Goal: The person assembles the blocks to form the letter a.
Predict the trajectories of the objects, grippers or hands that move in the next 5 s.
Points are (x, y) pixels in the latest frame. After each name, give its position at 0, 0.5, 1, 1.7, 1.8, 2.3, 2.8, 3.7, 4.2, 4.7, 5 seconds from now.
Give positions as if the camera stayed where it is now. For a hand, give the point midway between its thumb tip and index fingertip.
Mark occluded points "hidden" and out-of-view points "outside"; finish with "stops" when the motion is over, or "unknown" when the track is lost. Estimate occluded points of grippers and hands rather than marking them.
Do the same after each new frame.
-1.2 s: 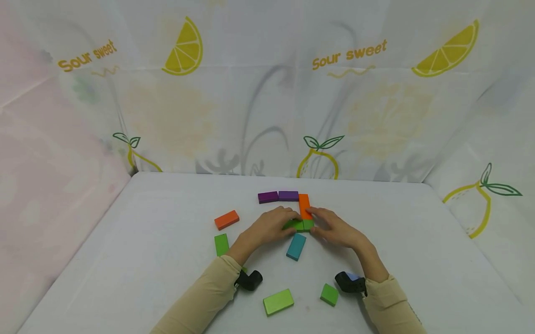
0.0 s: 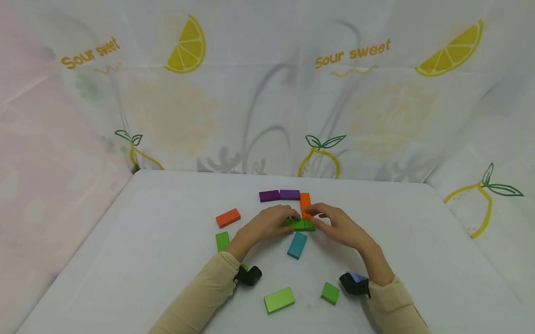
red-orange block: (228, 218) (228, 218) (228, 218) (228, 218) (228, 218) (228, 218) (230, 218) (233, 219) (235, 219) (239, 219) (244, 220)
left hand: (293, 226) (293, 227) (292, 226) (246, 208) (243, 207) (231, 214) (229, 218) (230, 220) (232, 220) (237, 221) (241, 222)
right hand: (303, 218) (295, 241) (294, 249) stops

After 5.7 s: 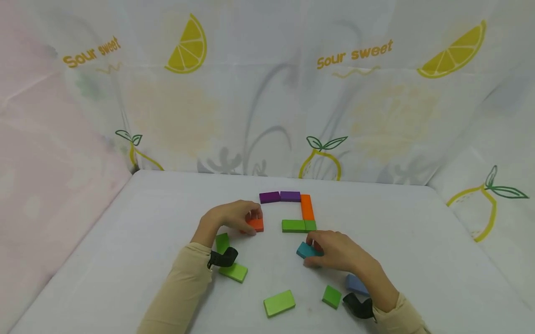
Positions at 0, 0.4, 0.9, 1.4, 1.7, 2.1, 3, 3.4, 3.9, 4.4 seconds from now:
red-orange block: (254, 225) (257, 225) (260, 225) (263, 226) (265, 226) (268, 225) (273, 225) stops
left hand: (252, 228) (255, 228) (258, 228) (261, 229) (263, 229) (267, 227) (272, 227) stops
right hand: (302, 256) (302, 255) (304, 254) (306, 252) (308, 251) (310, 247) (311, 244) stops

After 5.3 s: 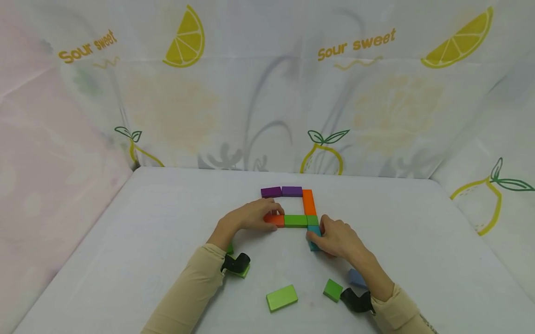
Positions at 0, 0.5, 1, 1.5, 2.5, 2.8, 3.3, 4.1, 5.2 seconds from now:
green block: (230, 249) (230, 249) (230, 249) (230, 249) (230, 249) (230, 249) (230, 249) (228, 243) (239, 238)
left hand: (275, 223) (275, 223) (275, 223) (277, 224) (254, 217) (234, 220) (215, 234) (223, 247) (233, 242)

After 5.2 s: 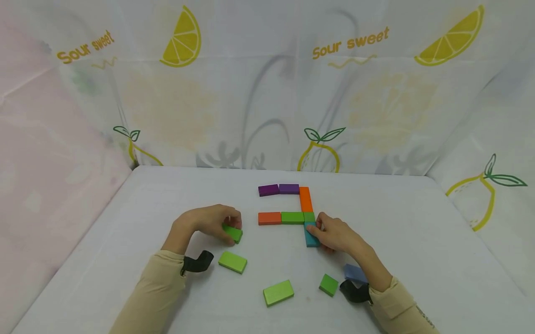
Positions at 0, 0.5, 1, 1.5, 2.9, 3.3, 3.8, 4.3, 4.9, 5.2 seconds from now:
green block: (232, 233) (238, 232) (240, 231) (241, 234) (248, 233) (248, 234) (248, 234) (248, 234) (246, 230) (246, 230)
left hand: (230, 239) (238, 235) (243, 231) (244, 231) (250, 230) (251, 229) (251, 228) (251, 229) (249, 226) (239, 227)

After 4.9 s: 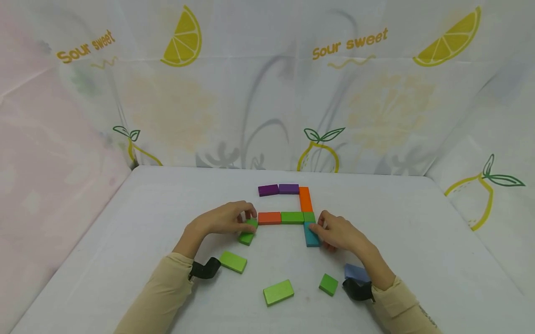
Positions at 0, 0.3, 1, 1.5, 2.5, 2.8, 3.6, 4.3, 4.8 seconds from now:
light green block: (233, 262) (233, 262) (233, 262) (238, 263) (250, 253) (259, 250) (257, 254) stops
light green block: (278, 292) (278, 292) (278, 292) (278, 292) (281, 287) (283, 283) (288, 265) stops
left hand: (249, 226) (239, 226) (229, 255) (231, 269) (247, 258) (255, 257) (253, 258) (252, 256) (244, 236)
right hand: (311, 230) (311, 226) (290, 243) (268, 286) (272, 292) (274, 287) (281, 269) (280, 264) (283, 264)

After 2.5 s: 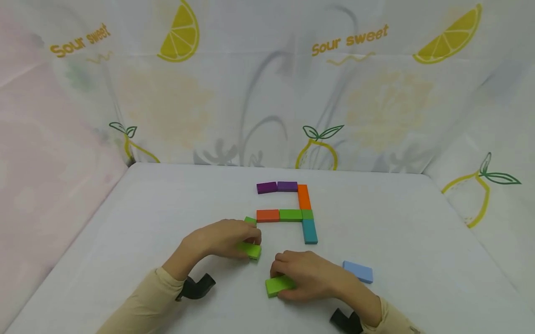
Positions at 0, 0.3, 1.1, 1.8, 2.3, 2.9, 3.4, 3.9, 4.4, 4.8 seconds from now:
green block: (250, 221) (250, 221) (250, 221) (250, 221) (247, 229) (246, 231) (247, 231) (248, 230) (250, 226) (250, 226)
light green block: (249, 250) (257, 248) (255, 252) (256, 252) (255, 253) (255, 253) (255, 253) (257, 255) stops
light green block: (280, 285) (282, 281) (286, 262) (285, 258) stops
left hand: (246, 255) (254, 255) (251, 256) (251, 254) (243, 233) (244, 239) (246, 240) (248, 239) (252, 245) (256, 260)
right hand: (271, 290) (273, 284) (280, 266) (278, 262) stops

